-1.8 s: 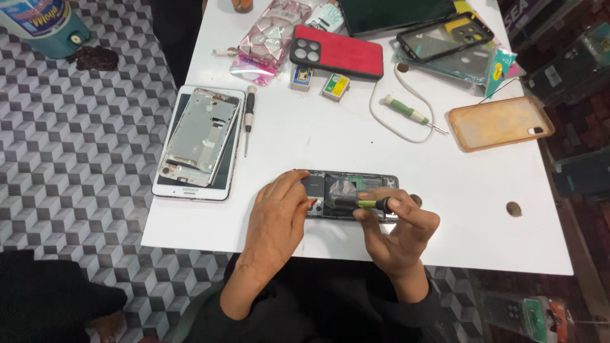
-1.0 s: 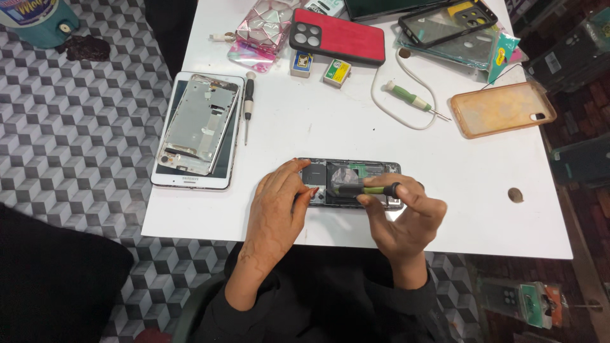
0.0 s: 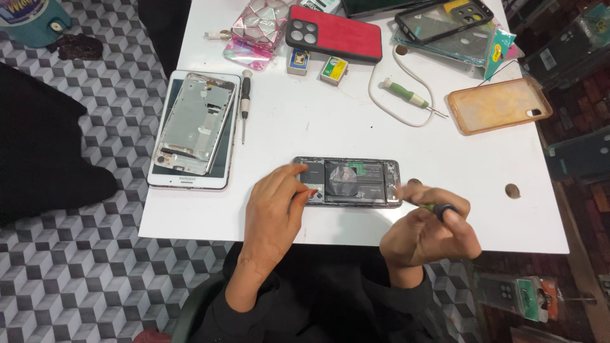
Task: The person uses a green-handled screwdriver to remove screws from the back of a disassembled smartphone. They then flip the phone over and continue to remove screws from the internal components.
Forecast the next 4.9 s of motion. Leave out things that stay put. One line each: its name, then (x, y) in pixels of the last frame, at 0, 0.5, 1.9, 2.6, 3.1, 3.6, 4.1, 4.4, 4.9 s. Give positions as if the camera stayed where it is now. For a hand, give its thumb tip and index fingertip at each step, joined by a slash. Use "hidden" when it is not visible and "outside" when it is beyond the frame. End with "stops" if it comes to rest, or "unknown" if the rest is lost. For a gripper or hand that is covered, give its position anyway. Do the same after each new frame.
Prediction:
black and green screwdriver: (429, 207) (349, 225) (375, 221) (407, 213) (417, 190) (407, 191) (409, 189) (459, 211) (452, 204)
left hand: (311, 189)/(302, 190) (341, 213)/(333, 207) (362, 224)/(358, 196) (366, 228)/(360, 198) (377, 256)/(374, 202) (371, 251)/(372, 199) (373, 251)/(373, 199) (373, 253)/(376, 198) (385, 263)/(386, 191)
right hand: (424, 208)/(449, 215) (348, 205)/(341, 198) (374, 192)/(370, 188) (392, 179)/(400, 180) (408, 188)/(414, 178) (395, 191)/(395, 182) (398, 190)/(396, 175) (441, 195)/(458, 192) (475, 198)/(499, 222)

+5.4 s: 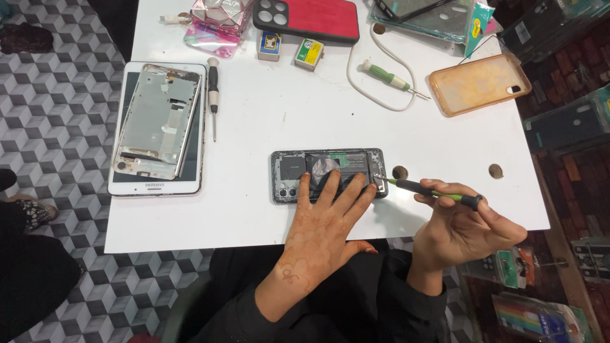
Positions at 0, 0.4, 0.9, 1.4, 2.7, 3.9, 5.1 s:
black and green screwdriver: (432, 192) (433, 192) (412, 169) (403, 166) (412, 162) (416, 178) (383, 167)
dark smartphone with exposed battery: (329, 175) (330, 175) (329, 175) (330, 176) (335, 155) stops
left hand: (375, 255)/(371, 184) (377, 255)/(371, 184) (375, 252)/(371, 184) (375, 250)/(370, 184) (209, 119)/(169, 80) (184, 85)/(141, 59) (218, 58)/(171, 36)
right hand: (453, 185)/(481, 209) (453, 186)/(481, 209) (420, 161)/(447, 165) (420, 153)/(432, 165) (397, 157)/(435, 152) (400, 178)/(435, 177) (371, 186)/(394, 193)

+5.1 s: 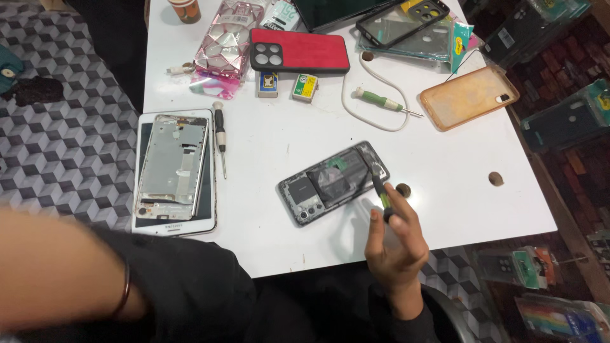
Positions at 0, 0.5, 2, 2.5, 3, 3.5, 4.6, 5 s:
black and green screwdriver: (382, 193) (389, 162) (401, 156) (389, 166) (393, 161) (391, 163) (394, 165) (396, 164)
dark smartphone with exposed battery: (334, 183) (334, 183) (338, 208) (337, 211) (333, 218) stops
left hand: (218, 110)/(175, 97) (269, 79)/(248, 67) (325, 240)/(359, 188) (349, 231)/(365, 192) stops
right hand: (374, 211)/(395, 219) (387, 179)/(417, 169) (393, 172)/(420, 135) (392, 177)/(405, 143) (391, 175)/(407, 139) (390, 174)/(405, 138) (390, 175)/(410, 139) (394, 174)/(415, 138)

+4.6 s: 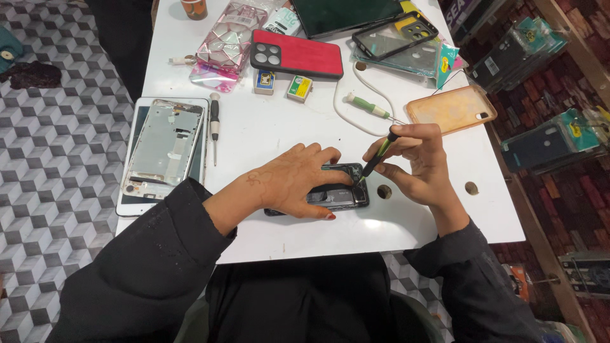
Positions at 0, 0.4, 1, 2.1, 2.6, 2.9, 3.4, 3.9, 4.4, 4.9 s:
black and green screwdriver: (378, 155) (380, 155) (379, 156) (393, 143) (398, 141) (398, 138) (401, 129) (371, 129) (351, 134) (343, 127)
dark smartphone with exposed battery: (316, 191) (317, 190) (317, 190) (316, 191) (316, 196) (316, 200) (341, 236) (337, 216) (340, 212) (338, 211)
left hand: (330, 219)/(347, 187) (329, 218)/(348, 186) (331, 219)/(350, 189) (329, 216)/(351, 189) (332, 214)/(357, 184) (327, 216)/(354, 193) (359, 215)/(322, 186) (340, 194)/(310, 168) (285, 236)/(321, 177) (283, 236)/(313, 181)
right hand: (374, 167)/(394, 130) (378, 165)/(399, 129) (376, 168)/(398, 132) (388, 141)/(423, 115) (392, 128)/(424, 109) (392, 128)/(421, 109) (397, 125)/(426, 107) (361, 144)/(366, 122) (345, 142)/(344, 131) (340, 135)/(341, 125)

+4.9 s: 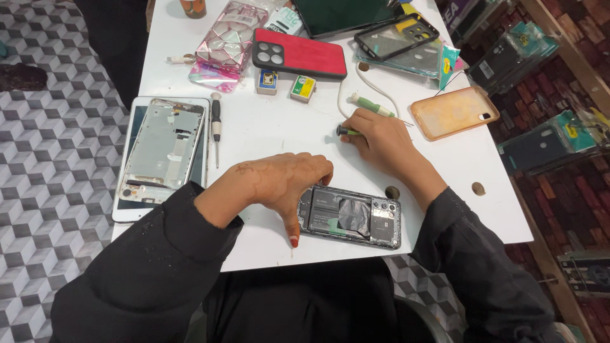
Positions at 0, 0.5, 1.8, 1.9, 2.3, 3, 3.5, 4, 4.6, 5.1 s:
black and green screwdriver: (349, 131) (342, 119) (303, 189) (303, 188) (305, 187) (304, 188) (325, 149) (322, 148) (310, 159) (308, 161)
dark smartphone with exposed battery: (348, 216) (349, 215) (327, 182) stops
left hand: (291, 243)/(321, 186) (293, 241)/(317, 187) (264, 211)/(260, 164) (264, 210)/(259, 165) unknown
right hand: (346, 140)/(348, 130) (345, 129)/(342, 122) (303, 195)/(293, 164) (305, 195)/(294, 163) (305, 196)/(295, 163) (304, 198)/(294, 165) (315, 157)/(316, 146) (337, 146)/(352, 115) (326, 150)/(338, 131) (323, 152)/(336, 136)

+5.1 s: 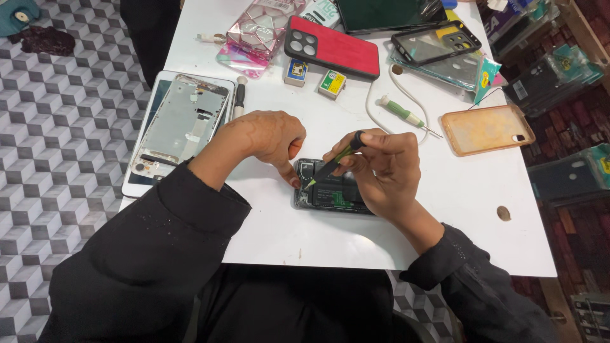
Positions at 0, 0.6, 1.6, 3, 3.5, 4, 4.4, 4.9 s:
black and green screwdriver: (334, 162) (329, 160) (325, 161) (324, 168) (322, 161) (319, 169) (314, 162) (316, 158)
right hand: (349, 155)/(368, 139) (338, 154)/(357, 136) (331, 168)/(354, 145) (318, 182)/(342, 146) (329, 174)/(339, 138) (321, 186)/(336, 149) (321, 175)/(330, 133) (316, 175)/(330, 130)

